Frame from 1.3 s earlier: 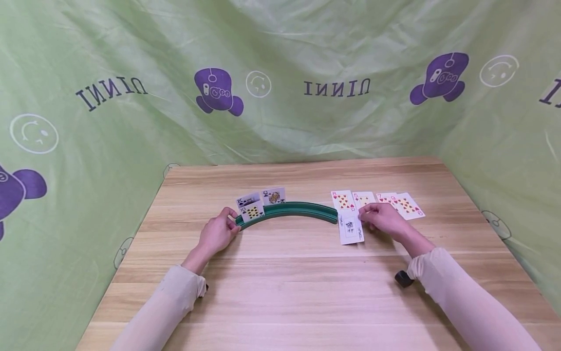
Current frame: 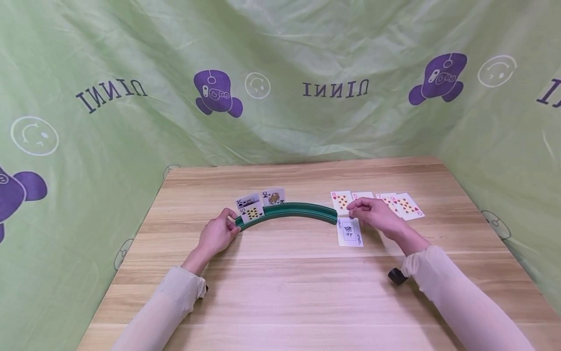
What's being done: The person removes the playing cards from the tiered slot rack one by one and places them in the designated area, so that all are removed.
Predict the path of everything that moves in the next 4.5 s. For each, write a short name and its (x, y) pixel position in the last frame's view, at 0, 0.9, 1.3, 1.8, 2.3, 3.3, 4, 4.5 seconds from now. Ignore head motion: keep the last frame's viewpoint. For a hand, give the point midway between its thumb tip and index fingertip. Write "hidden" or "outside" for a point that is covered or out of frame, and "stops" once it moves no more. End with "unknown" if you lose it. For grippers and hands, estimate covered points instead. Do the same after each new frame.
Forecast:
right hand: (351, 212) (332, 203) (324, 201) (315, 199) (304, 197) (292, 194) (286, 193) (284, 194)

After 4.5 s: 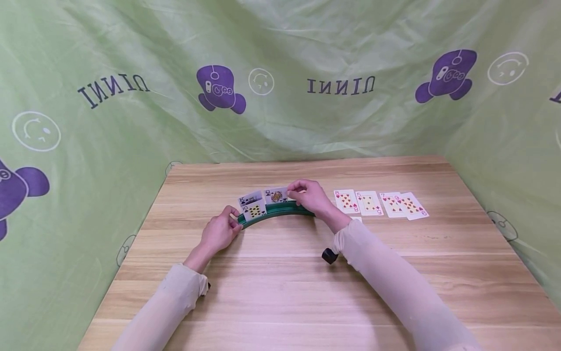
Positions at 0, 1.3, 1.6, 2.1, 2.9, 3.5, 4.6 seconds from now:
queen of clubs card: (277, 196) (283, 193) (285, 196) (295, 199) (309, 201) (320, 204) (344, 207)
right hand: (287, 193) (293, 188) (295, 189) (303, 191) (318, 191) (330, 193) (355, 197)

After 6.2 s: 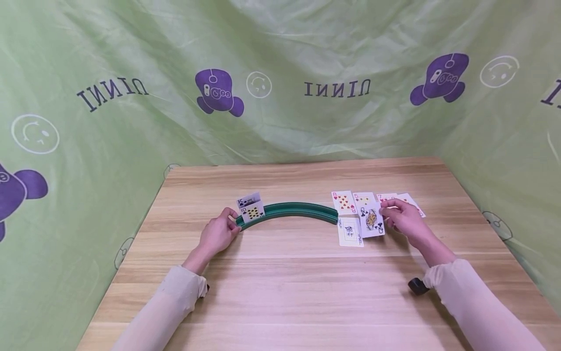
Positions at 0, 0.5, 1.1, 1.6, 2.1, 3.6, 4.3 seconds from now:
queen of clubs card: (372, 219) (373, 226) (372, 229) stops
right hand: (382, 209) (384, 214) (383, 217) (384, 217) (374, 213) (333, 206) (314, 205)

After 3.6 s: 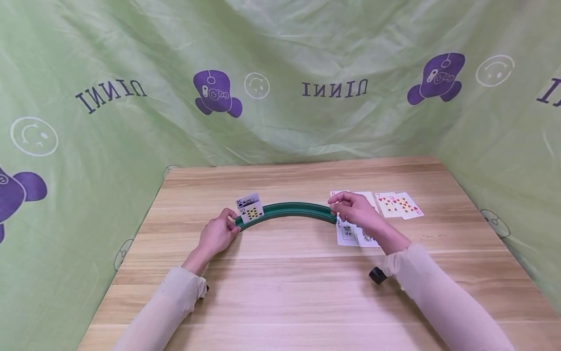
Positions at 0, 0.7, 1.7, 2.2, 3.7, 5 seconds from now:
right hand: (332, 205) (313, 204) (291, 203) (282, 204) (263, 206) (265, 205)

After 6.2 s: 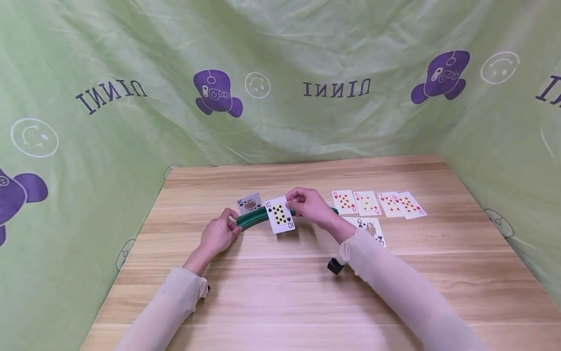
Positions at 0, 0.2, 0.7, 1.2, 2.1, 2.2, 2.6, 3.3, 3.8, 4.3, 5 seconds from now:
ten of spades card: (280, 214) (284, 214) (297, 214) (310, 212) (334, 208) (336, 208) (348, 206) (370, 206) (382, 208) (392, 215) (394, 224)
right hand: (286, 204) (291, 203) (304, 203) (318, 201) (343, 196) (346, 196) (359, 195) (382, 194) (393, 197) (403, 203) (403, 212)

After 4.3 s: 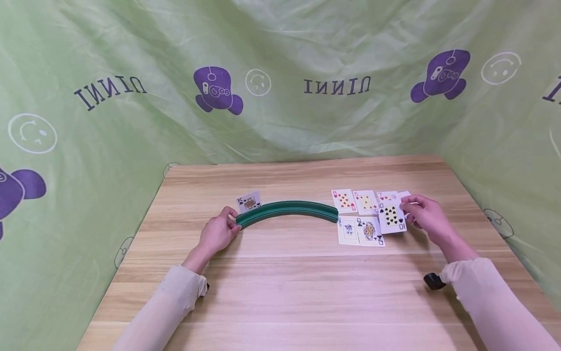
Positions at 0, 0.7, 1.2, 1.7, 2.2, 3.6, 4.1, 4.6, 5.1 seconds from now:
ten of spades card: (391, 216) (393, 226) (395, 231) stops
right hand: (403, 204) (402, 214) (407, 217) (396, 213) (387, 210) (347, 206) (328, 204) (312, 203) (300, 201)

